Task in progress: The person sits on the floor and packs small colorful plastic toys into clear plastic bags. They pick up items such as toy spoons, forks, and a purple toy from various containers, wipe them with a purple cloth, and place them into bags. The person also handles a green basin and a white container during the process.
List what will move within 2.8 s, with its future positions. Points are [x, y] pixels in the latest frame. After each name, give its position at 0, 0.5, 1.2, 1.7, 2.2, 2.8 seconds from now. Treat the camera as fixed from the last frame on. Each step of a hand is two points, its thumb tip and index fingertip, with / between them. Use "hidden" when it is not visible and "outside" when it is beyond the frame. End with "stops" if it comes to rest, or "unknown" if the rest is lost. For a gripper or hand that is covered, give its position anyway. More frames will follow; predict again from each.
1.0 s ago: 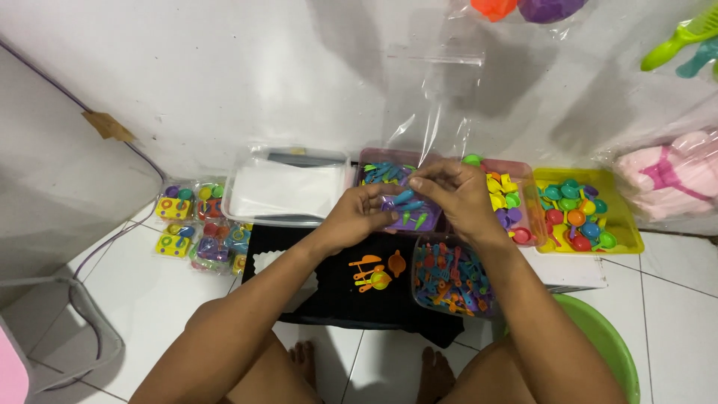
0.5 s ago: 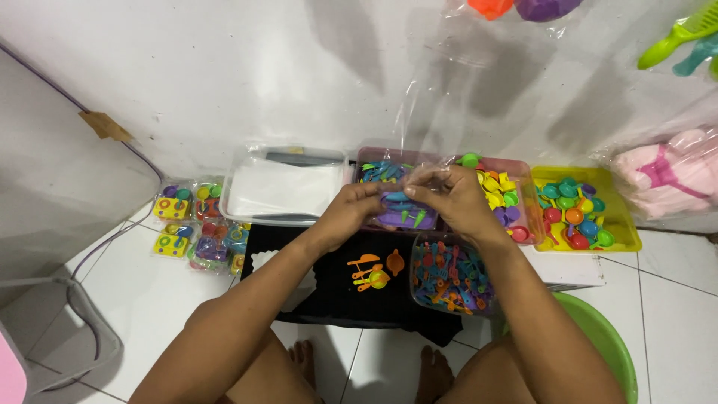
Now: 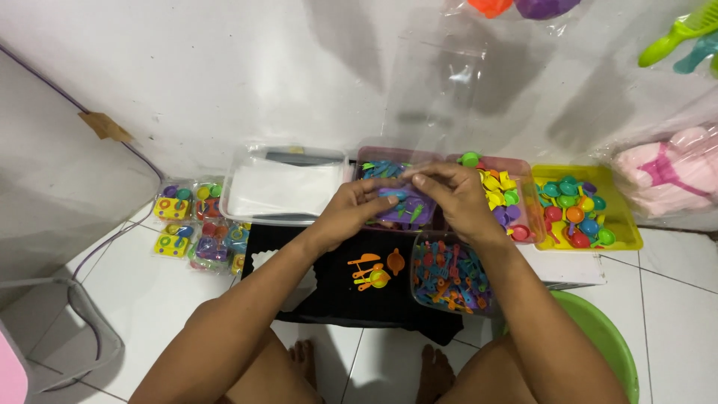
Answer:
clear plastic bag with purple toy and small utensils: [413, 177] [398, 177] [374, 209] [345, 201] [350, 204] [371, 198]
bunch of orange toy cutlery: [366, 269] [366, 269] [366, 269] [366, 269] [361, 265] [413, 203]
left hand: [392, 200]/[399, 185] [390, 209]/[395, 193] [377, 191]/[332, 154] [340, 174]/[341, 166] [348, 174]/[350, 164] [354, 182]/[361, 175]
right hand: [410, 181]/[406, 173] [409, 179]/[404, 165] [379, 194]/[377, 191] [372, 242]/[384, 238] [353, 285]/[355, 292] [428, 209]/[430, 201]

